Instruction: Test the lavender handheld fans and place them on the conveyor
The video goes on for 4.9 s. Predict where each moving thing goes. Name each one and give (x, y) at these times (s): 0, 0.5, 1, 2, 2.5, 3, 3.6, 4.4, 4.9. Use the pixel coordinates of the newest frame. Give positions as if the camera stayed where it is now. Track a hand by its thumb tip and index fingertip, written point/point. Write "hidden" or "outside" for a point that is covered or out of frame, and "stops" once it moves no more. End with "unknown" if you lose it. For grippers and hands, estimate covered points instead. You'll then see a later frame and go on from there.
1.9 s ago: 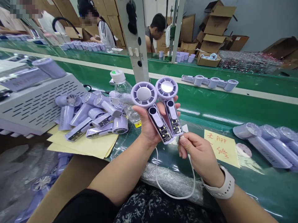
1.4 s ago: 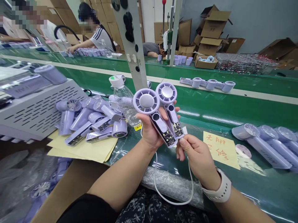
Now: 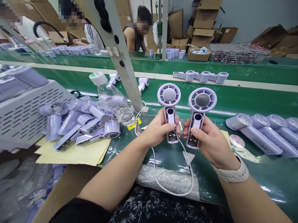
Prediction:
lavender handheld fan: (170, 111) (170, 112) (172, 112) (168, 114) (176, 119) (172, 119) (182, 119) (178, 132) (172, 131)
lavender handheld fan: (198, 116) (195, 117) (196, 119) (196, 116) (204, 121) (203, 123) (209, 120) (214, 137) hidden
left hand: (180, 124)/(175, 113) (180, 124)/(175, 113) (180, 119)/(173, 115) (168, 107)/(165, 110) (171, 117)/(168, 114) (178, 119)/(179, 119) (181, 122)/(174, 116) (177, 127)/(180, 128) unknown
right hand: (189, 126)/(190, 121) (187, 128)/(187, 122) (190, 121)/(189, 123) (191, 126)/(191, 121) (210, 116)/(195, 117) (207, 114)/(197, 122) (213, 113)/(209, 106) (201, 149)/(214, 129) unknown

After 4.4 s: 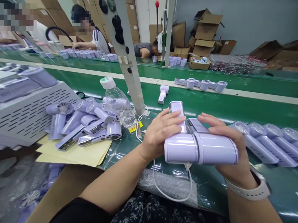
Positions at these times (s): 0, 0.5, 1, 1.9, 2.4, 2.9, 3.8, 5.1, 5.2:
lavender handheld fan: (179, 136) (174, 135) (168, 134) (173, 137) (258, 133) hidden hidden hidden hidden
lavender handheld fan: (212, 142) hidden hidden (199, 138) (289, 145) hidden hidden hidden hidden
white charging cable: (171, 199) (171, 199) (171, 199) (171, 199) (171, 199) (171, 199) (171, 199) (159, 210) (160, 212)

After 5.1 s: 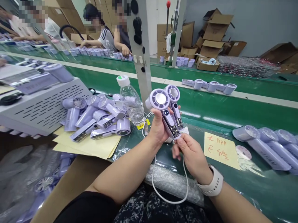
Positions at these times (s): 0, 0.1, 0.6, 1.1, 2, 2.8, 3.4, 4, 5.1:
lavender handheld fan: (164, 111) (161, 112) (163, 114) (159, 113) (181, 109) (186, 116) (180, 116) (183, 117) (184, 124)
lavender handheld fan: (175, 105) (173, 107) (176, 107) (175, 106) (219, 118) (209, 120) (207, 124) (207, 123) (210, 129)
white charging cable: (169, 201) (171, 203) (168, 202) (173, 198) (180, 189) stops
left hand: (153, 106)/(170, 115) (150, 106)/(169, 115) (148, 104)/(168, 114) (144, 105)/(169, 118) (182, 113)/(183, 116) (195, 129)/(190, 120) (189, 123)/(186, 116) (192, 124)/(186, 120) (196, 129)/(189, 120)
right hand: (177, 136)/(175, 146) (176, 138)/(173, 146) (177, 142)/(172, 150) (181, 136)/(179, 148) (203, 130)/(203, 122) (202, 128)/(199, 126) (204, 128)/(199, 128) (203, 126)/(199, 127) (217, 123)/(206, 129)

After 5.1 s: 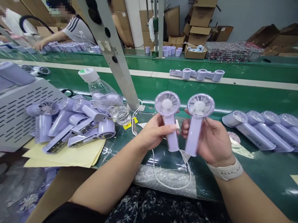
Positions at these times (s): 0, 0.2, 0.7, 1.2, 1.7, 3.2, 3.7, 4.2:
lavender handheld fan: (169, 119) (170, 117) (180, 120) (181, 119) (180, 118) (188, 124) hidden hidden
lavender handheld fan: (197, 121) (199, 121) (205, 119) (203, 120) (205, 118) (207, 161) (227, 148) (248, 133)
clear plastic water bottle: (106, 97) (106, 97) (106, 97) (106, 97) (106, 97) (106, 97) (106, 97) (93, 83)
left hand: (180, 124)/(175, 114) (175, 117)/(175, 115) (180, 124)/(178, 110) (180, 121)/(181, 111) (182, 128)/(180, 113) (170, 121)/(167, 107) (121, 101)/(85, 77) (127, 107)/(148, 107)
right hand: (203, 114)/(192, 121) (206, 113)/(195, 121) (208, 111)/(203, 107) (204, 113)/(198, 110) (202, 121)/(203, 111) (202, 169)/(195, 136) unknown

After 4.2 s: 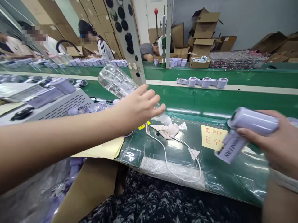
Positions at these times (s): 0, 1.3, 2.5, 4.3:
lavender handheld fan: (246, 131) (227, 133) (167, 125) (177, 128)
clear plastic water bottle: (128, 92) (149, 89) (129, 104) (129, 104)
small pale wiping cloth: (167, 130) (167, 130) (156, 126) (182, 114)
left hand: (147, 109)/(162, 109) (154, 102)/(147, 78) (161, 113)/(176, 129) (184, 140)/(178, 126)
right hand: (224, 129)/(238, 118) (224, 128)/(231, 119) (174, 126)/(172, 130) (186, 115)/(190, 120)

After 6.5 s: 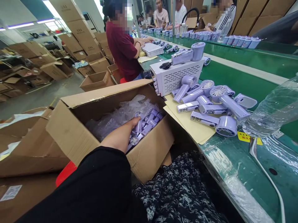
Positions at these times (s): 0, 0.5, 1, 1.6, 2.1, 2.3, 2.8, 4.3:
white charging cable: (272, 183) (272, 183) (272, 183) (272, 183) (272, 183) (272, 183) outside hidden
lavender handheld fan: hidden hidden (148, 95) (215, 118) outside outside outside outside
lavender handheld fan: hidden hidden hidden (237, 98) outside hidden outside hidden
left hand: (145, 118)/(143, 118) (150, 119)/(148, 119) (153, 94)/(152, 95) (207, 107)/(221, 119) outside outside outside unknown

